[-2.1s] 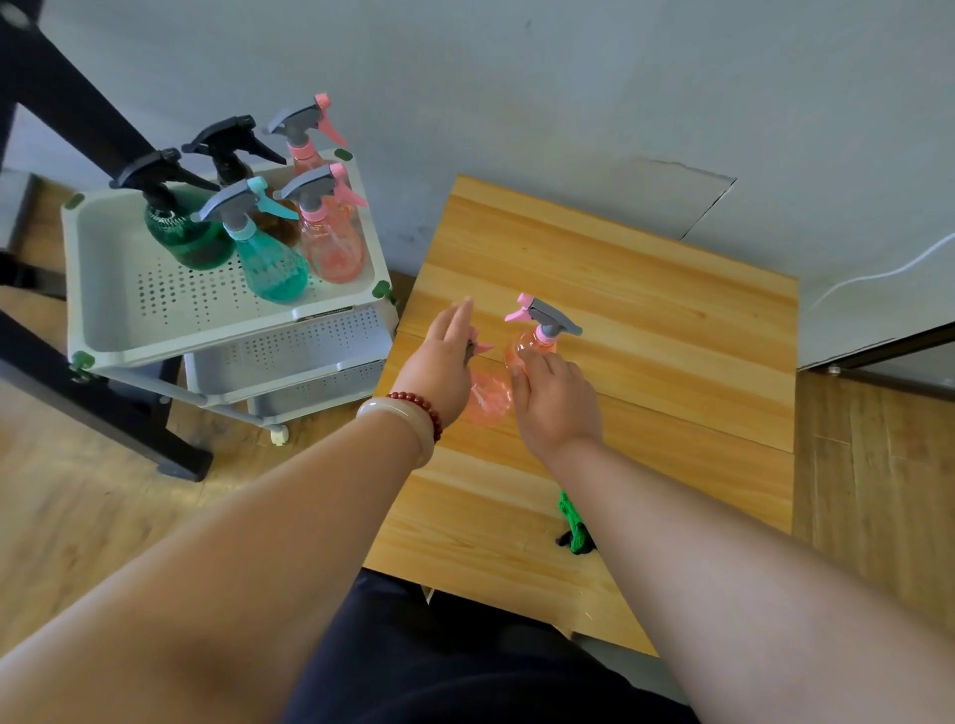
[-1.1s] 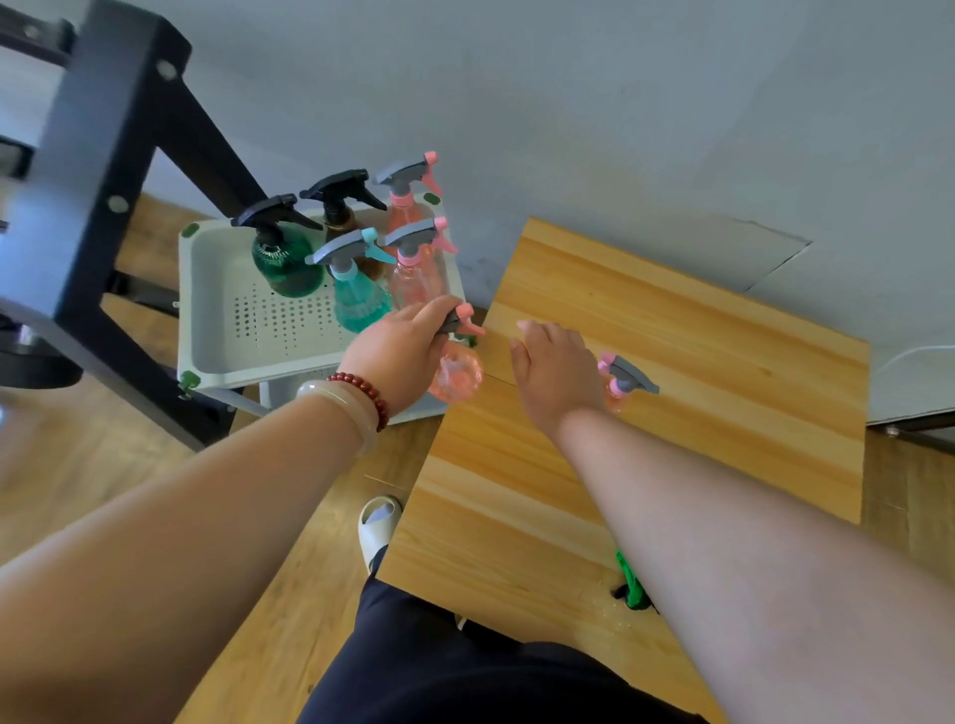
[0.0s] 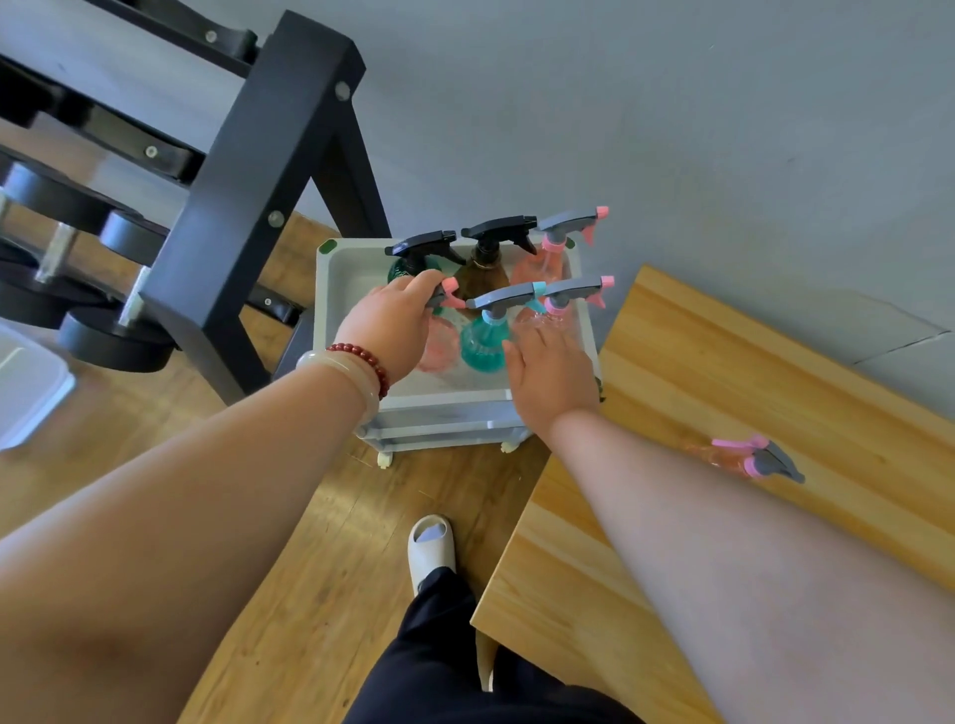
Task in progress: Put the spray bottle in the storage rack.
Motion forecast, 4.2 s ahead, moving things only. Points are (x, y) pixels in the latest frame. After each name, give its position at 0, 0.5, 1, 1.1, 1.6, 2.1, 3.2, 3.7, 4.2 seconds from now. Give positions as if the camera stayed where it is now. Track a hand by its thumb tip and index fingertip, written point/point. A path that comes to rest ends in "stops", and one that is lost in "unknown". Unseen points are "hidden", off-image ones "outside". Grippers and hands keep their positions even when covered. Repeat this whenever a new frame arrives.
pink spray bottle with bright pink trigger: (742, 460) (742, 460) (742, 460) (742, 460) (742, 460) (720, 457) (703, 480) (686, 475) (693, 479)
left hand: (427, 310)/(441, 272) (422, 327)/(453, 270) (441, 328)/(464, 267) (458, 332)/(480, 270) (564, 414)/(605, 361) (673, 487)/(706, 437) (712, 466)/(711, 439) (723, 476)/(718, 446) (752, 480)/(748, 479)
right hand: (511, 342)/(516, 330) (502, 341)/(511, 325) (535, 360)/(539, 342) (555, 372)/(560, 353) (663, 437)/(665, 424) (783, 490)/(761, 469) (793, 498)/(791, 456) (755, 484)/(760, 452) (775, 518)/(808, 473)

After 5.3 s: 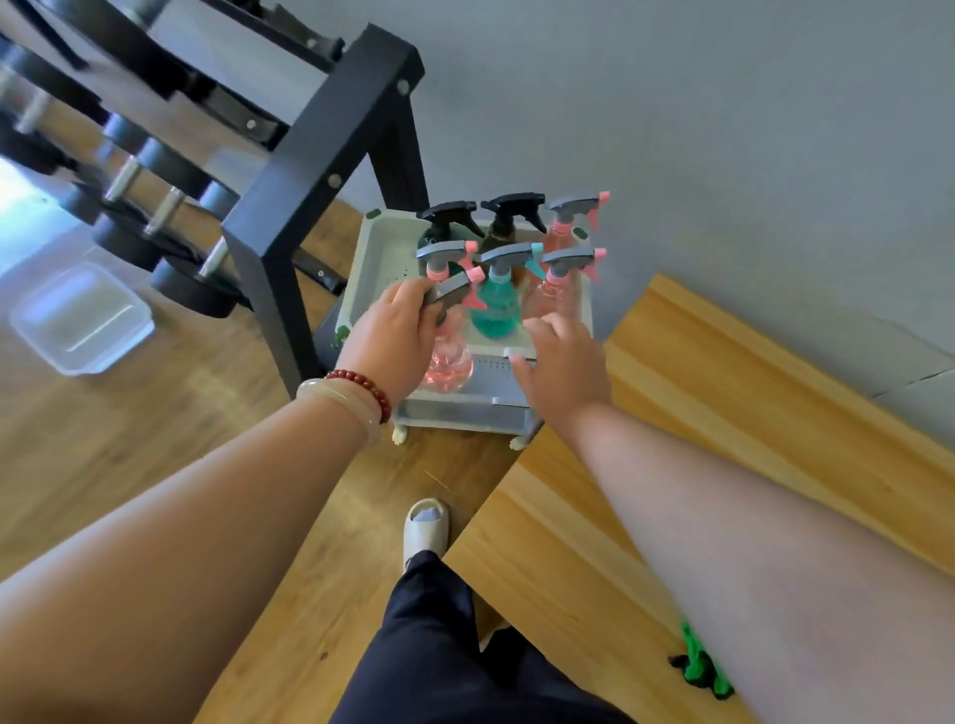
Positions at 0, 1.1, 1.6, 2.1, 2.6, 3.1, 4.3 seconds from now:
pink spray bottle with bright pink trigger: (448, 343) (381, 267) (392, 261) (392, 290) (390, 290) (395, 310) (390, 292)
left hand: (435, 297)/(432, 292) (351, 233)/(377, 210) (348, 223)/(377, 204) (357, 249)/(391, 242) (356, 245)/(393, 235) (410, 260)/(438, 249) (616, 434)/(603, 419)
right hand: (516, 352)/(526, 324) (459, 269)/(470, 240) (442, 272)/(448, 230) (444, 275)/(449, 232) (440, 276)/(449, 232) (468, 307)/(481, 255) (635, 463)/(655, 414)

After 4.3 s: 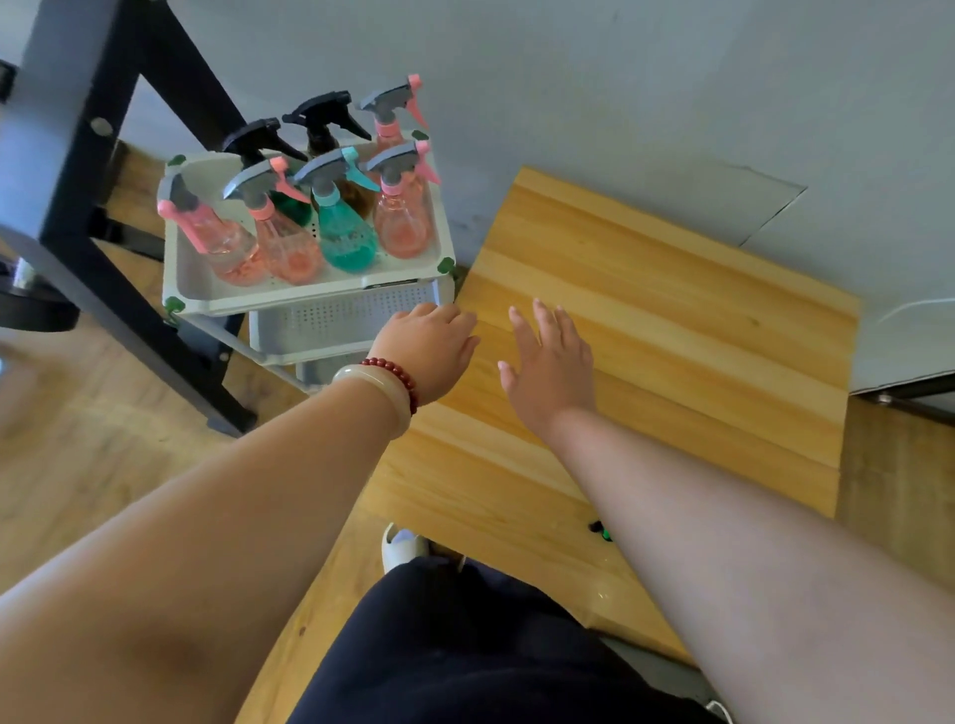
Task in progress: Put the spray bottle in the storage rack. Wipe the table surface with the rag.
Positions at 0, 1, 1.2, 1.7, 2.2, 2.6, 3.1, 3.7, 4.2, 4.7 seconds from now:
green rag with black trim: (601, 530) (601, 530) (601, 530) (601, 530) (601, 530) (587, 461) (575, 489) (548, 550) (542, 567) (545, 563)
left hand: (474, 332)/(465, 321) (474, 382)/(475, 371) (503, 401)/(501, 386) (569, 446)/(566, 425) (570, 409)/(574, 386) (578, 399)/(583, 381) (566, 438)/(565, 410) (541, 454)/(544, 434) (542, 447)/(549, 453) (530, 447)/(546, 452)
right hand: (504, 358)/(516, 304) (517, 407)/(537, 363) (552, 424)/(569, 378) (602, 480)/(619, 445) (591, 421)/(601, 398) (591, 413)/(595, 401) (583, 430)/(579, 437) (588, 441)/(572, 458) (578, 453)/(575, 452) (576, 455)/(569, 452)

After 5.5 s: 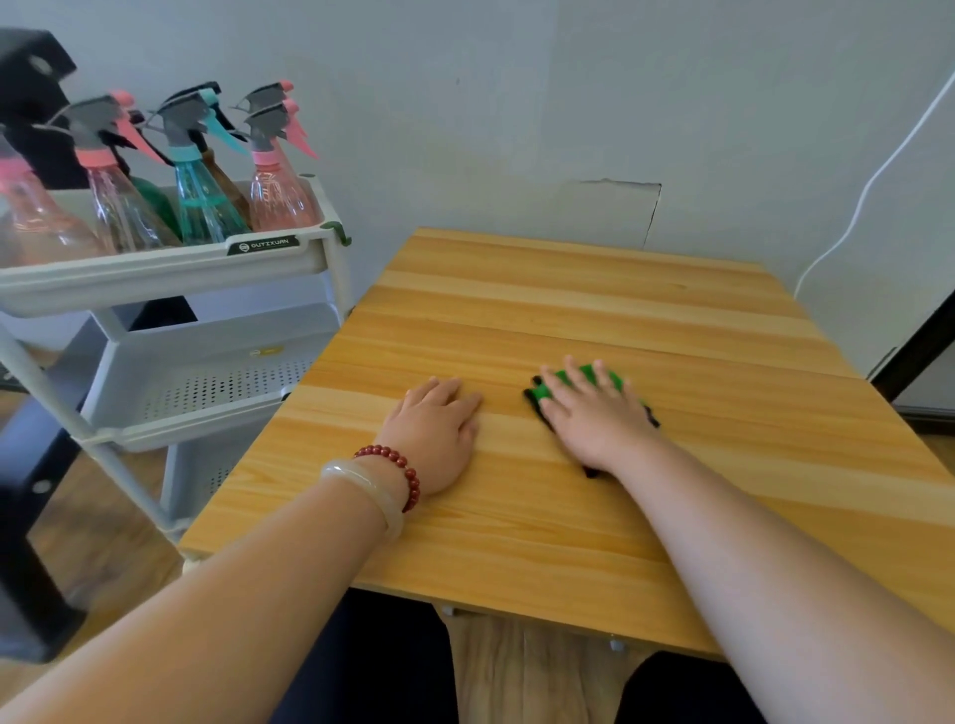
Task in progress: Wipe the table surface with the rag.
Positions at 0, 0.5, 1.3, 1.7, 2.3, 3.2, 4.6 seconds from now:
green rag with black trim: (588, 406) (595, 409) (619, 426) (618, 450) (549, 514) (554, 578) (490, 489)
left hand: (476, 413)/(480, 383) (475, 414)/(482, 385) (472, 426)/(476, 395) (468, 444)/(472, 407) (463, 445)/(468, 413) (446, 479)/(451, 438) (411, 410)/(411, 383)
right hand: (540, 393)/(542, 363) (544, 396)/(549, 363) (566, 406)/(575, 372) (566, 424)/(575, 388) (490, 483)/(499, 431) (482, 526)/(498, 463) (438, 477)/(434, 426)

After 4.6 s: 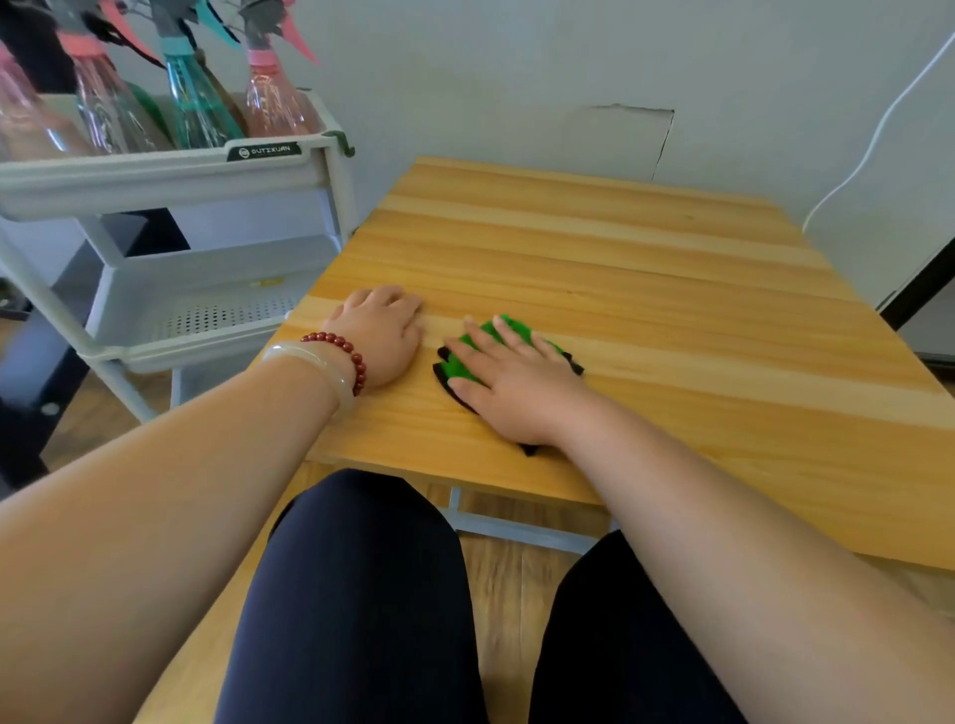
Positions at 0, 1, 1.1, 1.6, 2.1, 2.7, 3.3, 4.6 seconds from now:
green rag with black trim: (504, 366) (511, 297) (564, 287) (560, 284) (504, 261) (428, 270) (379, 262) (383, 280)
left hand: (421, 314)/(419, 293) (421, 310)/(422, 288) (421, 310)/(421, 287) (396, 298)/(385, 269) (393, 295)/(383, 267) (388, 296)/(374, 272) (362, 301)/(337, 264) (324, 353)/(289, 303)
right hand: (450, 372)/(444, 330) (468, 297)/(471, 268) (518, 275)/(532, 255) (514, 272)/(530, 253) (463, 252)/(471, 233) (384, 275)/(381, 249) (340, 261)/(332, 242) (339, 279)/(337, 256)

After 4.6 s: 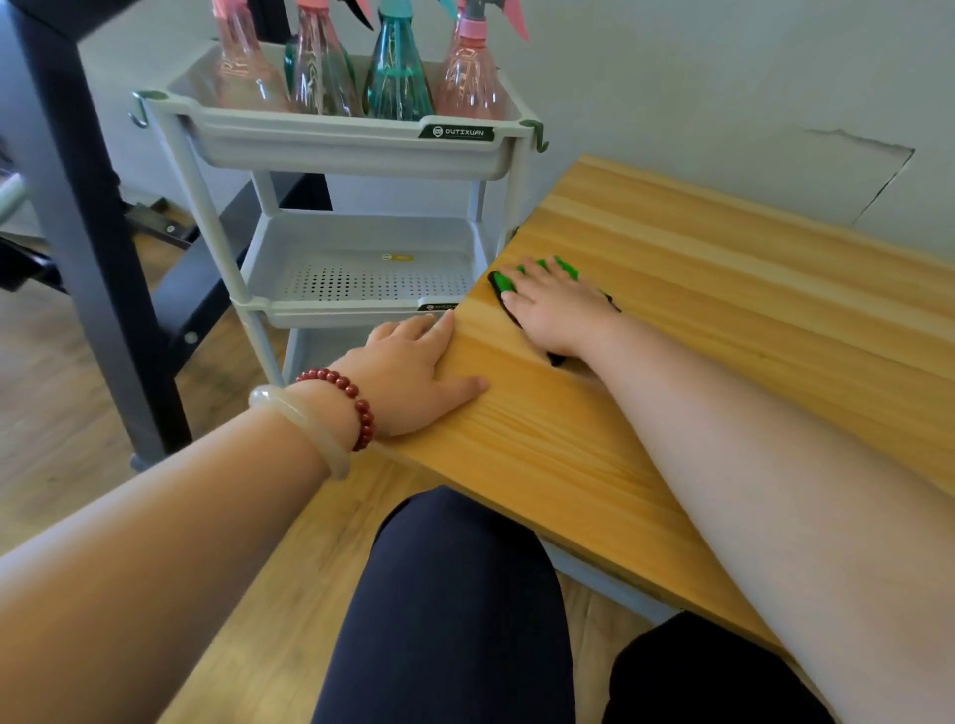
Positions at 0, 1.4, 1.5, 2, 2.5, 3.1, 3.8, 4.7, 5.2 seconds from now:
green rag with black trim: (548, 297) (523, 356) (484, 379) (488, 423) (492, 434) (677, 463) (718, 502) (825, 550) (898, 551)
left hand: (487, 375)/(452, 306) (395, 377)/(410, 344) (393, 377)/(411, 345) (397, 383)/(415, 344) (397, 386)/(419, 350) (454, 408)/(450, 375) (625, 453)/(610, 405) (707, 470)/(693, 409) (775, 499)/(752, 434)
right hand: (504, 288)/(501, 260) (463, 349)/(471, 307) (420, 382)/(420, 331) (425, 435)/(421, 372) (428, 435)/(430, 374) (604, 437)/(623, 385) (641, 487)/(653, 422) (746, 518)/(765, 457) (814, 510)/(836, 458)

